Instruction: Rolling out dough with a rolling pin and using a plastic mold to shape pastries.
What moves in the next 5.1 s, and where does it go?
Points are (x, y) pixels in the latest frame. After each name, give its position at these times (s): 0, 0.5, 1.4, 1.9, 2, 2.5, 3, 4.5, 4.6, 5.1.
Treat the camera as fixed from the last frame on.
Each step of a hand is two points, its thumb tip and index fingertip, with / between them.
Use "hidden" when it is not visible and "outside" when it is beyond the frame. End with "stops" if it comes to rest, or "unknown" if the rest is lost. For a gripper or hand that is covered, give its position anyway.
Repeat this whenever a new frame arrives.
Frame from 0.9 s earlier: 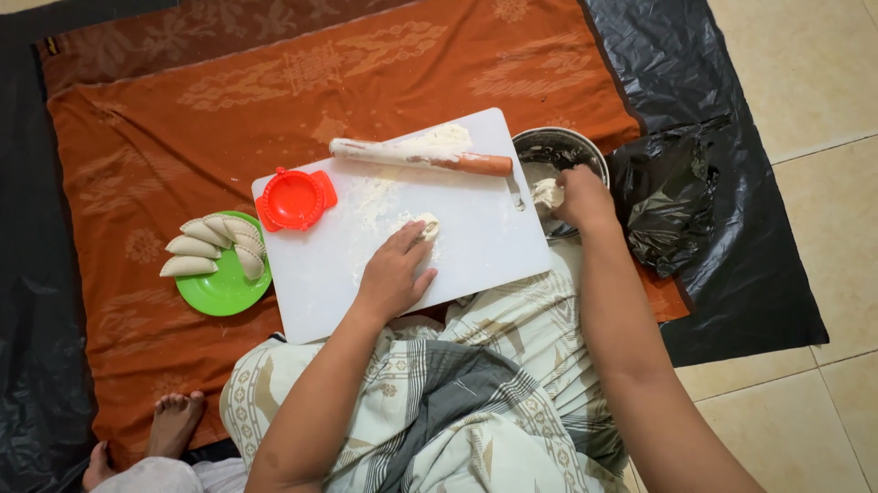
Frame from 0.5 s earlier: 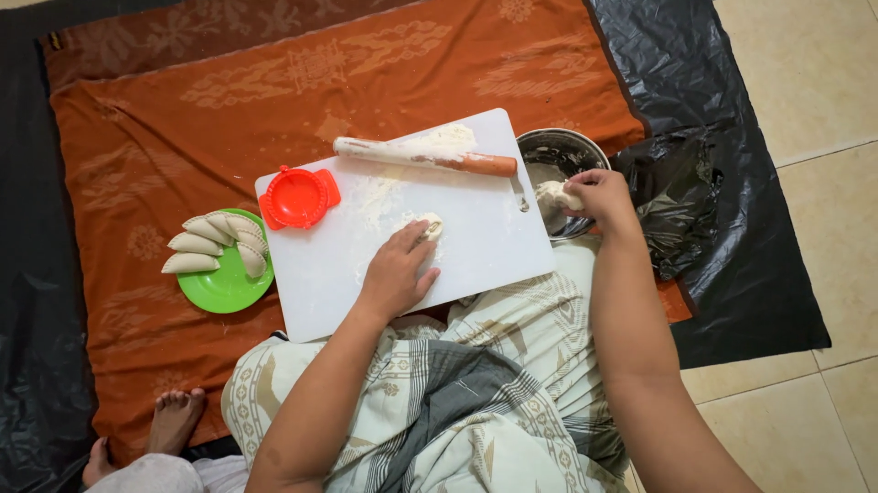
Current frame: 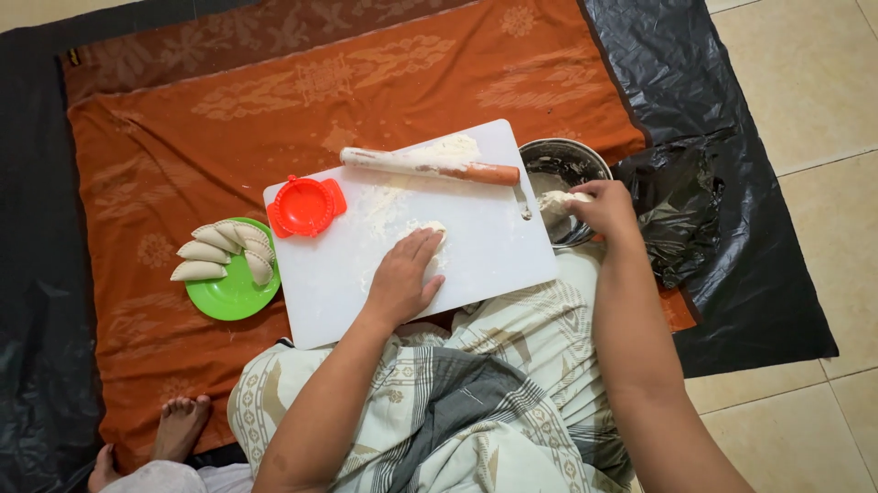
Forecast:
small ball of white dough: (432, 234) (432, 234) (432, 234) (432, 234) (432, 234) (432, 234) (432, 234) (457, 245) (435, 238) (377, 258)
small scrap of white dough: (576, 199) (576, 196) (574, 187) (572, 192) (576, 191) (603, 177) (585, 200) hidden hidden hidden
left hand: (442, 277)/(441, 235) (442, 276)/(441, 233) (443, 276)/(441, 238) (443, 276)/(441, 238) (443, 276)/(441, 238) (442, 275)/(440, 237) (418, 250)/(409, 222) (426, 252)/(428, 231) (430, 254)/(425, 222) (387, 225)/(399, 268)
right hand: (569, 207)/(573, 194) (573, 200)/(573, 189) (574, 187)/(576, 176) (577, 200)/(571, 182) (575, 194)/(572, 179) (590, 176)/(602, 165) (596, 168)/(586, 176) (489, 198)/(460, 240) (477, 211)/(438, 232) (444, 267)/(414, 242)

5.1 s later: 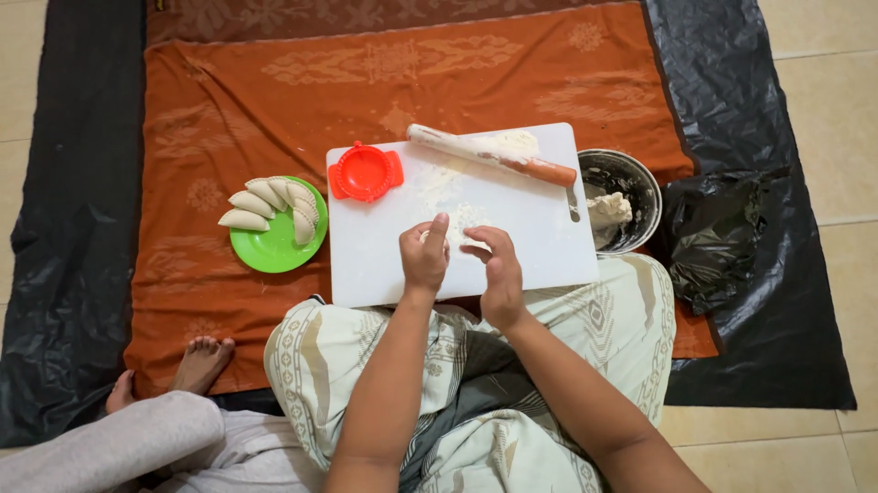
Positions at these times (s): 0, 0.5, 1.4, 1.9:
small ball of white dough: (431, 240) (461, 252) (421, 238) (423, 223)
left hand: (443, 210)/(447, 254) (428, 225)/(449, 218) (437, 221)/(436, 251) (435, 210)/(431, 213)
right hand: (499, 256)/(470, 230) (463, 246)/(467, 241) (483, 234)/(468, 232) (577, 191)/(593, 184)

